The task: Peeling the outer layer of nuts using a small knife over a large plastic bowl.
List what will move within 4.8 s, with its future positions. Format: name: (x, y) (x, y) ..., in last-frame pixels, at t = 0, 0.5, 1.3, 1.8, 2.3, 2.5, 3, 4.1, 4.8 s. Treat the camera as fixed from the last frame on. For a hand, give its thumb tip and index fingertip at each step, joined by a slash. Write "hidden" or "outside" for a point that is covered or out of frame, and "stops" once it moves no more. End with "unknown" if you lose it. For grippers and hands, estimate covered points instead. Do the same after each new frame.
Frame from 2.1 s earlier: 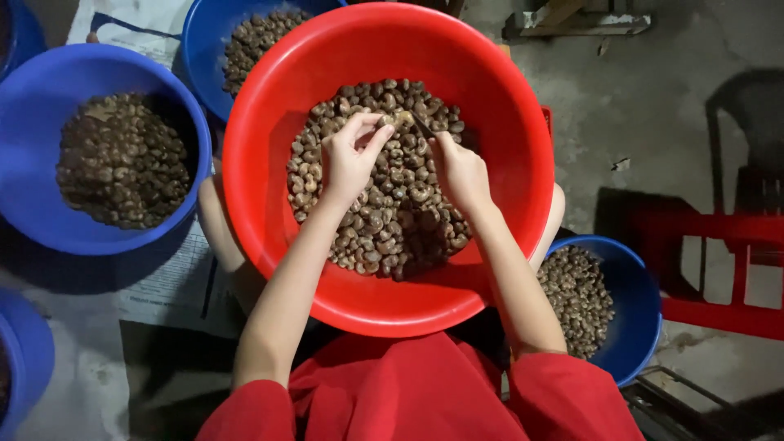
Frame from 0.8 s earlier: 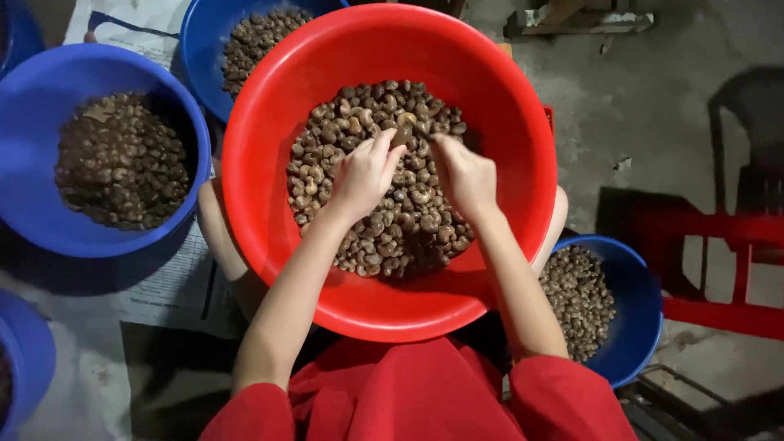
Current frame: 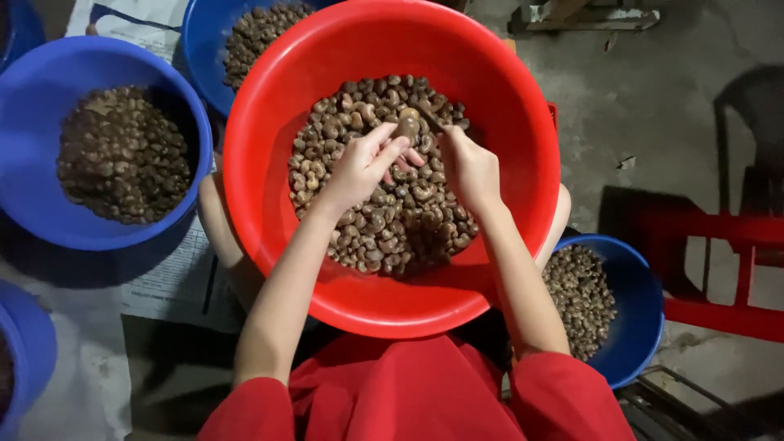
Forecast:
small dark knife: (434, 121) (453, 119) (436, 123) (435, 137) (432, 135) (438, 132) (533, 137) (578, 81) (484, 105)
brown cashew nut: (407, 127) (423, 133) (406, 126) (407, 128) (411, 135) (410, 131) (494, 158) hidden hidden
left hand: (403, 141)/(414, 134) (423, 152)/(421, 123) (401, 138)/(408, 126) (399, 141)/(407, 132) (404, 139)/(415, 137) (402, 138)/(414, 134) (469, 179)/(470, 156) (367, 199)/(367, 171) (385, 155)/(380, 160)
right hand: (441, 142)/(442, 135) (433, 141)/(436, 133) (448, 140)/(444, 130) (440, 147)/(436, 137) (439, 146)/(438, 136) (445, 145)/(442, 135) (508, 141)/(510, 140) (559, 88)/(560, 81) (475, 114)/(477, 116)

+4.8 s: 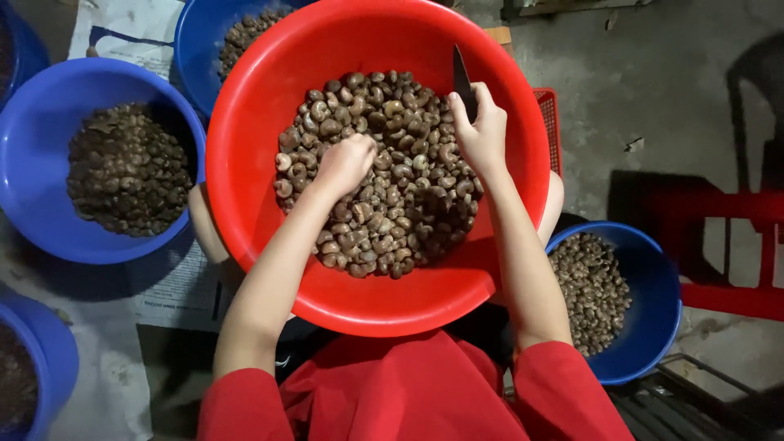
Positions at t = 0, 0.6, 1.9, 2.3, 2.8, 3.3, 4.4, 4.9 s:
small dark knife: (463, 88) (414, 108) (413, 108) (422, 103) (402, 113) (402, 115) (424, 102) (404, 110)
brown cashew nut: hidden (395, 128) (386, 115) (398, 121) (375, 106) (372, 105) (399, 115) (389, 117)
left hand: (373, 148)/(369, 153) (391, 132)/(393, 117) (385, 126)/(357, 115) (398, 135)/(388, 114) (378, 113)/(369, 94) (376, 114)/(373, 98) (405, 131)/(402, 115) (391, 126)/(380, 116)
right hand: (454, 98)/(457, 100) (394, 130)/(398, 123) (424, 125)/(430, 127) (401, 122)/(407, 124) (414, 131)/(410, 118) (416, 128)/(414, 119) (406, 122)/(412, 117) (419, 131)/(418, 117)

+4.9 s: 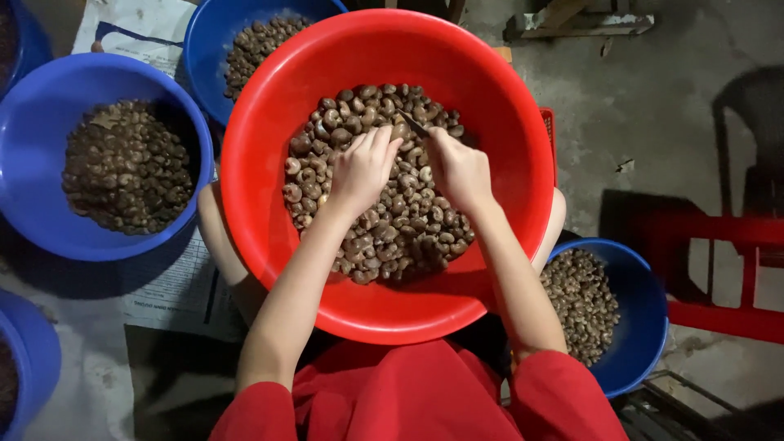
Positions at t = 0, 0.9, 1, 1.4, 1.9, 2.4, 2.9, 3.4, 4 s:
small dark knife: (416, 126) (423, 121) (433, 118) (446, 121) (418, 132) (424, 136) (430, 128) (566, 137) (599, 158)
brown cashew nut: (399, 131) (402, 127) (411, 135) (420, 149) (398, 132) (403, 131) (403, 128) hidden hidden
left hand: (401, 140)/(391, 130) (395, 136)/(407, 147) (412, 148)/(408, 142) (426, 166)/(417, 158) (403, 142)/(407, 154) (405, 149)/(392, 154) (401, 139)/(404, 159) (401, 168)/(395, 155) (410, 153)/(417, 143)
right hand: (430, 146)/(429, 133) (430, 139)/(428, 133) (436, 136)/(432, 135) (430, 139)/(433, 139) (431, 150)/(429, 134) (428, 144)/(427, 135) (436, 144)/(434, 131) (533, 131)/(548, 131) (608, 148)/(591, 157)

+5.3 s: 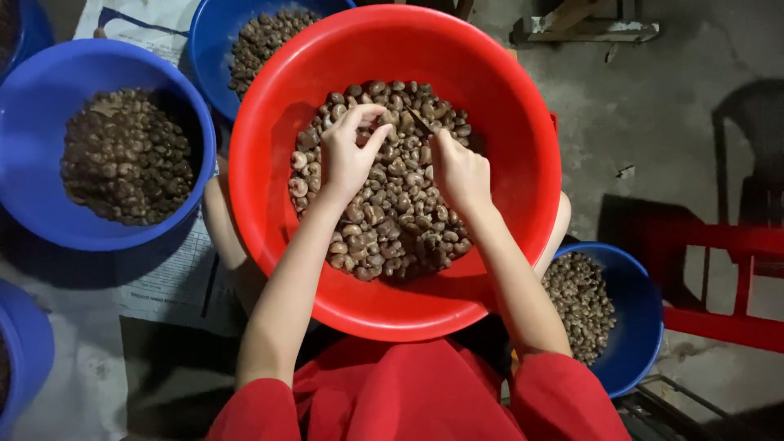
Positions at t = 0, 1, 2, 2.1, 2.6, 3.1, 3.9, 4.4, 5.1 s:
small dark knife: (424, 124) (446, 118) (424, 122) (414, 125) (439, 118) (439, 119) (410, 130) (419, 137) (446, 121)
brown cashew nut: (388, 120) (421, 138) (394, 114) (396, 116) (415, 137) (407, 128) (398, 132) (407, 137) (412, 137)
left hand: (389, 125)/(381, 110) (424, 147)/(422, 130) (388, 120)/(397, 126) (391, 122)/(401, 126) (412, 144)/(412, 150) (415, 138)/(410, 120) (402, 144)/(392, 160) (406, 146)/(396, 150) (404, 148)/(401, 139)
right hand: (432, 144)/(440, 144) (430, 136)/(431, 131) (432, 142)/(434, 140) (423, 144)/(424, 140) (431, 131)/(428, 121) (421, 138)/(422, 135) (426, 153)/(423, 138) (433, 149)/(428, 140) (442, 135)/(437, 127)

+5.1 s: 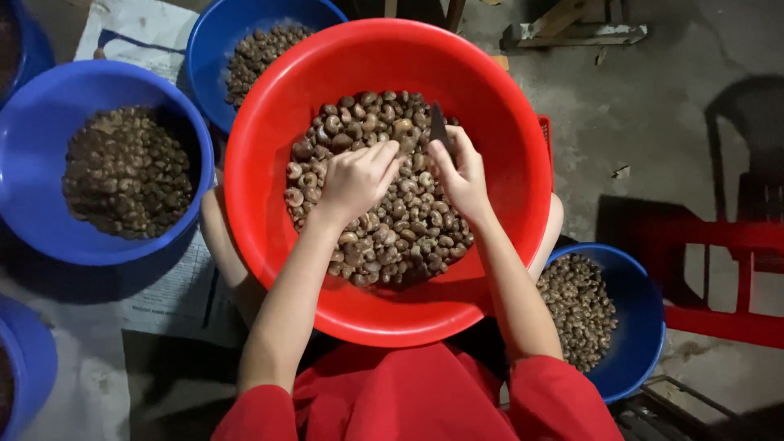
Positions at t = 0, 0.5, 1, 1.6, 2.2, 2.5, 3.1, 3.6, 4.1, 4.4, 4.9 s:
small dark knife: (437, 130) (437, 142) (412, 136) (461, 134) (589, 177) (604, 115) (408, 147) (418, 149) (433, 132) (449, 133) (414, 145)
brown cashew nut: (405, 146) (415, 154) (399, 135) (435, 166) hidden hidden hidden hidden hidden hidden hidden
brown cashew nut: hidden hidden hidden hidden hidden hidden (383, 136) (390, 136) (413, 148) (419, 152) (396, 144)
left hand: (398, 157)/(395, 148) (412, 162)/(418, 177) (401, 147)/(397, 142) (432, 179)/(431, 165) (445, 214)/(447, 204) (447, 191)/(447, 181) (388, 147)/(383, 131) (395, 144)/(385, 133) (411, 161)/(414, 146) (417, 162)/(418, 138) (401, 152)/(399, 147)
right hand: (435, 144)/(429, 135) (417, 160)/(413, 143) (424, 150)/(419, 140) (436, 156)/(443, 155) (585, 171)/(576, 178) (609, 114)/(582, 120) (421, 166)/(422, 156) (424, 164)/(422, 154) (434, 147)/(426, 144) (429, 152)/(431, 146) (427, 161)/(429, 156)

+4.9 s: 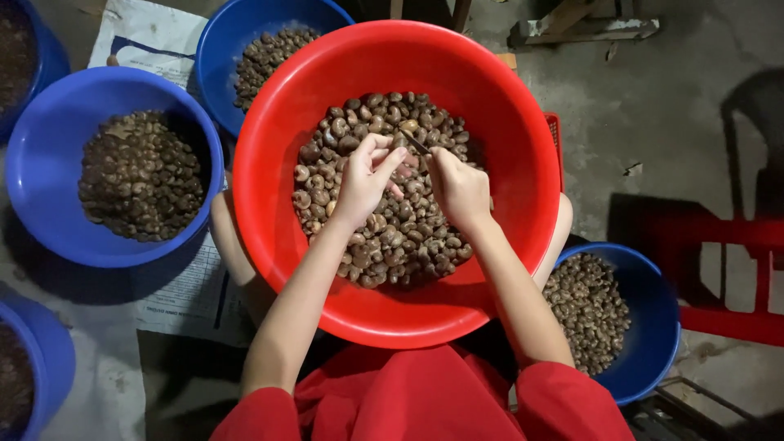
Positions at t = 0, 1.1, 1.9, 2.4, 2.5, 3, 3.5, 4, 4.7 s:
small dark knife: (416, 143) (430, 136) (423, 148) (434, 148) (434, 140) (454, 143) (439, 156) (434, 147) (604, 188)
brown cashew nut: (398, 142) (404, 143) (403, 145) (402, 141) (409, 147) (432, 157) (422, 163) (409, 142) hidden
left hand: (403, 151)/(401, 145) (401, 155)/(398, 144) (401, 153)/(400, 136) (397, 150)/(398, 134) (402, 155)/(406, 138) (422, 169)/(430, 149) (420, 170)/(423, 161) (404, 153)/(403, 148) (371, 235)/(377, 226)
right hand: (429, 159)/(432, 154) (438, 153)/(449, 157) (430, 160)/(425, 150) (442, 158)/(438, 147) (446, 151)/(444, 142) (439, 159)/(440, 150) (427, 168)/(426, 151) (440, 161)/(435, 153) (588, 183)/(589, 194)

